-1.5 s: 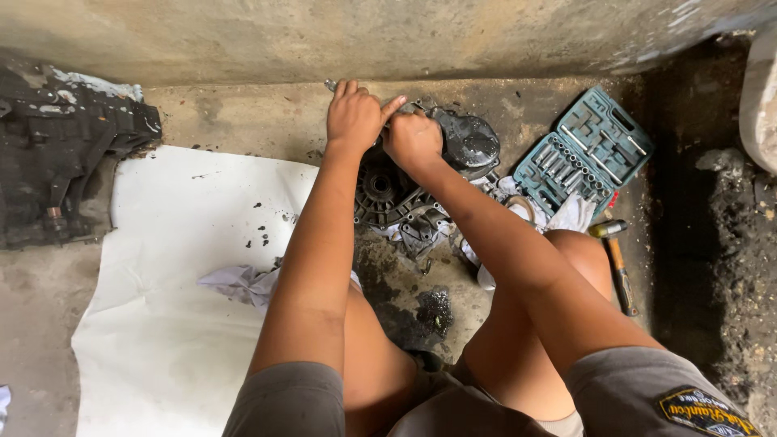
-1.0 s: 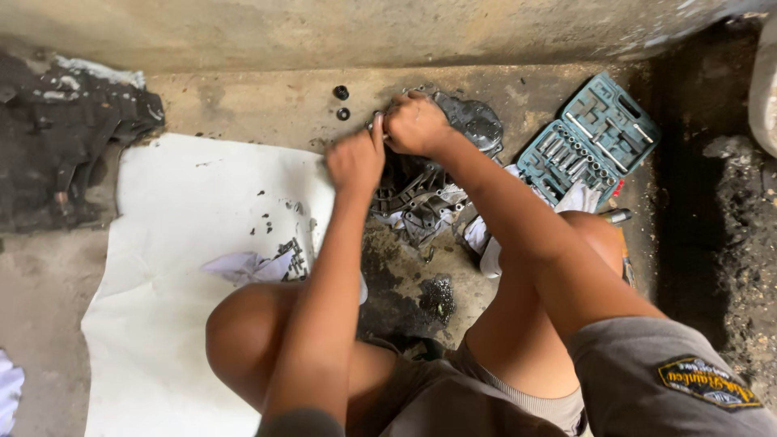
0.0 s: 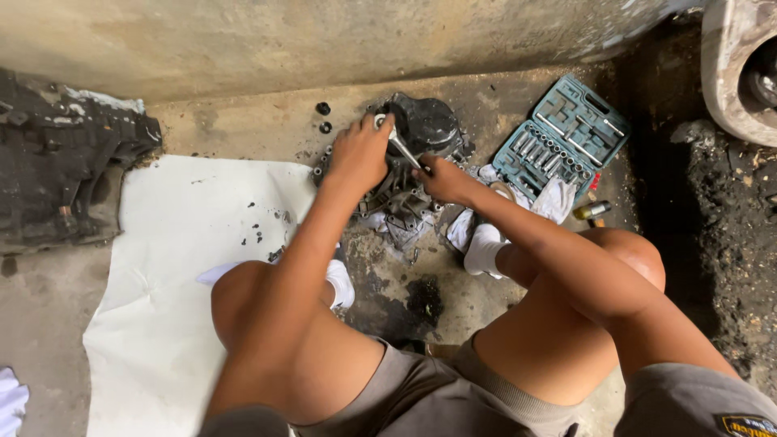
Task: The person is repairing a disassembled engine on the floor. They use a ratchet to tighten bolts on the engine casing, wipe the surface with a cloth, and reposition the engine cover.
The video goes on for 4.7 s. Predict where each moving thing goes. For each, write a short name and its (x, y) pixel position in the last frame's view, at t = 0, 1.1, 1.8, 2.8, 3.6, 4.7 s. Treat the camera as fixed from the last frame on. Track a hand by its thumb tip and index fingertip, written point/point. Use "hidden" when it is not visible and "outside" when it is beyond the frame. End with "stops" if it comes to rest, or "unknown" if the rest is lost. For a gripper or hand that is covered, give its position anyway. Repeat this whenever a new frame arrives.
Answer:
chrome ratchet wrench: (404, 149) (375, 166) (410, 124) (411, 125) (405, 145) (415, 108)
left hand: (375, 156)/(386, 129) (384, 135)/(381, 124) (384, 142)/(378, 119) (371, 146)/(370, 124) (375, 146)/(374, 140) (384, 149)/(378, 142)
right hand: (414, 174)/(419, 172) (365, 206)/(380, 207) (431, 128)/(433, 119) (407, 141)/(406, 129) (396, 156)/(399, 145) (408, 153)/(404, 128)

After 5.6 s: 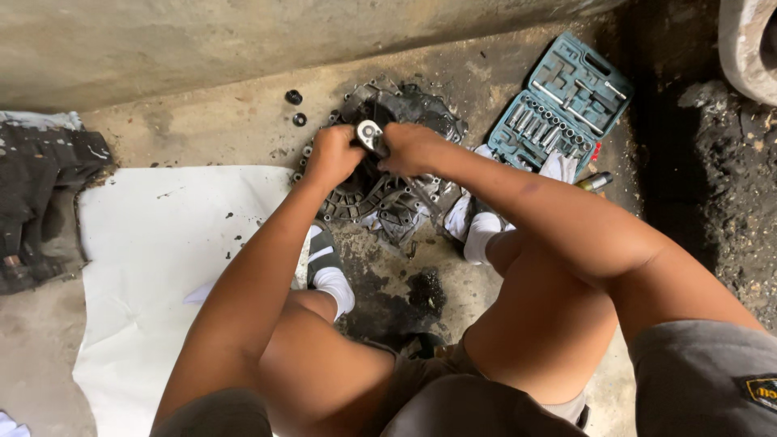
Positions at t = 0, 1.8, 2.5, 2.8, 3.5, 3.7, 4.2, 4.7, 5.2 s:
chrome ratchet wrench: (396, 165) hidden (530, 271) (536, 252) (548, 257) stops
stained white wiping cloth: (559, 169) (559, 169) (559, 169) (559, 169) (572, 186) (588, 208) outside (743, 300) (654, 280)
left hand: (367, 144)/(365, 135) (344, 138)/(332, 103) (300, 208)/(280, 188) (294, 232)/(276, 213) (317, 222)/(303, 207) (316, 220)/(303, 203) (533, 260)/(530, 224) (704, 291)/(692, 282) (661, 249)/(662, 232)

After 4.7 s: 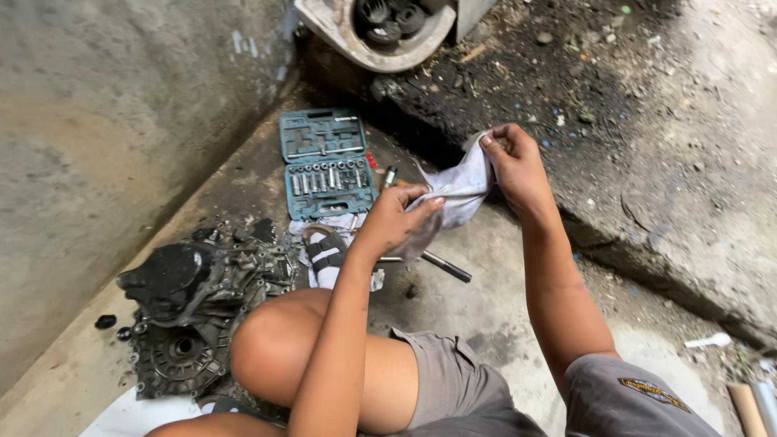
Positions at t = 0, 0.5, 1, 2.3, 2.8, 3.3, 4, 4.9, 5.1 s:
stained white wiping cloth: (455, 192) (432, 218) (435, 193) (403, 160) (362, 203) (359, 182) (375, 162) (390, 187) (396, 192)
left hand: (436, 205)/(434, 204) (421, 195)/(418, 183) (422, 218)/(419, 207) (332, 161)/(368, 150) (326, 164)/(312, 158) (346, 138)/(352, 125) (358, 145)/(365, 135) (360, 134)/(398, 124) (369, 146)/(398, 120)
right hand: (484, 134)/(487, 134) (461, 207)/(456, 203) (468, 187)/(472, 180) (375, 144)/(379, 145) (347, 204)/(351, 190) (348, 139)/(349, 150) (351, 143)/(346, 143) (500, 147)/(427, 161) (529, 117)/(460, 97)

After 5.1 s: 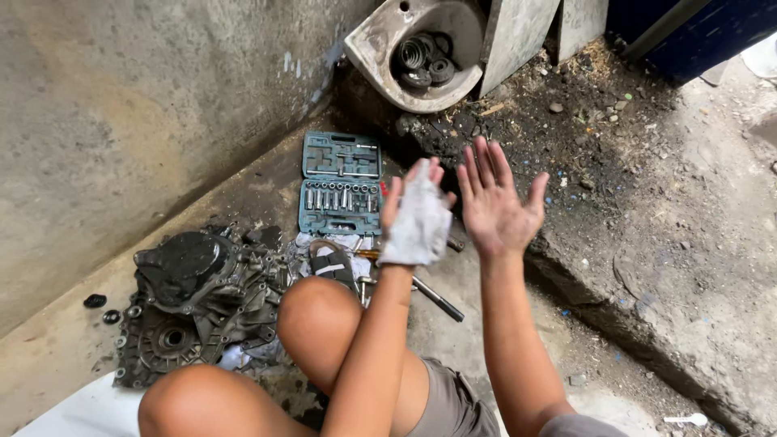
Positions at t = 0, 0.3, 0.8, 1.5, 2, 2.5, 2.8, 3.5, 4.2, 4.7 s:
chrome ratchet wrench: (383, 283) (383, 283) (383, 283) (383, 283) (381, 266) (379, 250) (387, 252) (391, 204) (454, 210) (440, 238)
stained white wiping cloth: (416, 222) (410, 224) (381, 200) (383, 217) (363, 226) (363, 226) (363, 226) (384, 210) (443, 230) (417, 223)
left hand: (398, 177)/(427, 159) (405, 200)/(413, 196) (376, 185)/(389, 174) (317, 229)/(305, 220) (332, 245)/(321, 233) (170, 277)/(158, 276) (203, 312)/(186, 307) (257, 282)/(246, 270) (435, 226)/(446, 224) (439, 232)/(446, 229)
right hand: (546, 176)/(489, 149) (460, 153)/(409, 135) (396, 223)/(392, 200) (395, 191)/(397, 191) (365, 300)/(365, 293) (387, 254)/(389, 256) (386, 248)/(394, 256) (398, 216)/(398, 220) (446, 224)/(447, 222) (453, 260)/(446, 235)

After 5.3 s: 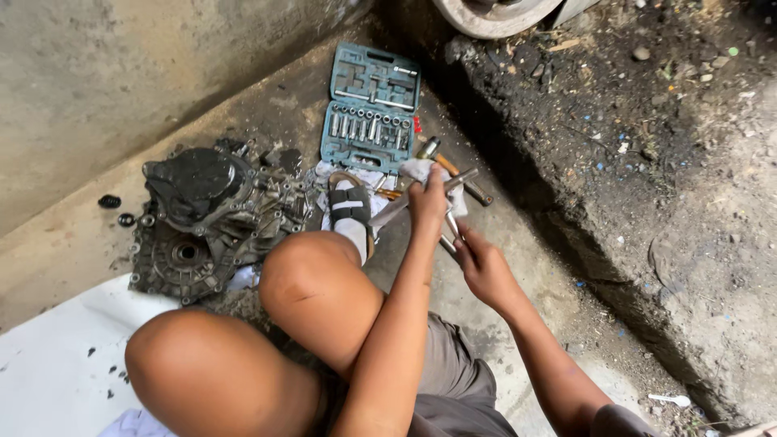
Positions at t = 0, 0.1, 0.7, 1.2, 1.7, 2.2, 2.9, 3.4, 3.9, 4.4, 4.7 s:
chrome ratchet wrench: (452, 222) (452, 226) (470, 249) (467, 250) (465, 218) (442, 239) (512, 202) (160, 283) (126, 226) (149, 251) (140, 259)
stained white wiping cloth: (435, 185) (439, 188) (469, 211) (424, 194) (401, 137) (315, 242) (315, 276) (295, 280) (294, 287) stops
left hand: (437, 165)/(443, 185) (437, 162)/(441, 184) (458, 164)/(474, 192) (420, 153)/(446, 168) (412, 132)/(420, 169) (335, 281)/(317, 267) (325, 272)/(318, 296) (311, 289)/(291, 278) (124, 173)/(154, 192) (180, 216)/(156, 213) (169, 224)/(149, 214)
right hand: (458, 247)/(458, 225) (462, 247)/(462, 229) (494, 249)/(488, 250) (485, 246)/(465, 254) (480, 215)/(468, 214) (448, 231)/(440, 231) (529, 189)/(522, 187) (373, 160)/(365, 160) (210, 211)/(217, 227) (144, 269)/(156, 273) (137, 278)/(143, 281)

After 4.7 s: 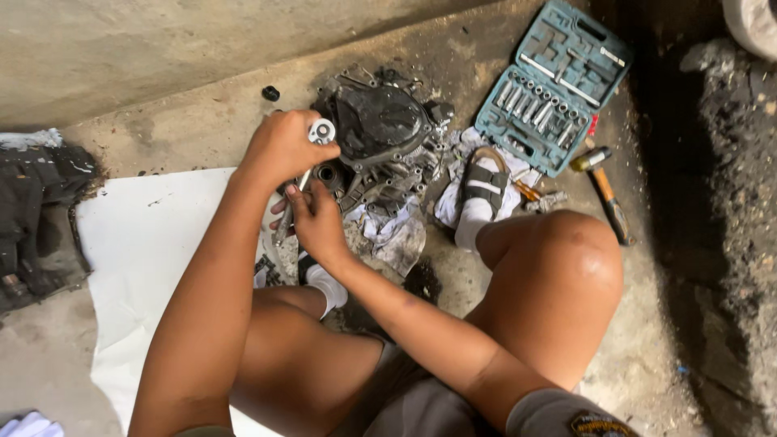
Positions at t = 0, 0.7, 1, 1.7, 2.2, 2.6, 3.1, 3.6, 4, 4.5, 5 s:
chrome ratchet wrench: (303, 177) (294, 166) (358, 163) (377, 143) (381, 130) (384, 127) (385, 144) (388, 87) (378, 152) (392, 138) (396, 84)
left hand: (334, 150)/(318, 132) (332, 144)/(320, 117) (344, 130)/(333, 138) (342, 139)/(344, 130) (345, 138)/(343, 126) (350, 135)/(347, 121) (357, 130)/(353, 115) (361, 131)/(357, 116) (356, 135)/(359, 118) (360, 130)/(360, 117) (365, 132)/(360, 120)
right hand: (289, 190)/(291, 192) (273, 175)/(262, 172) (375, 196)/(382, 184) (408, 163)/(412, 160) (417, 144)/(414, 140) (410, 140)/(408, 131) (398, 172)/(404, 161) (390, 95)/(385, 79) (378, 166)/(388, 158) (383, 138)/(388, 132) (393, 103)/(379, 95)

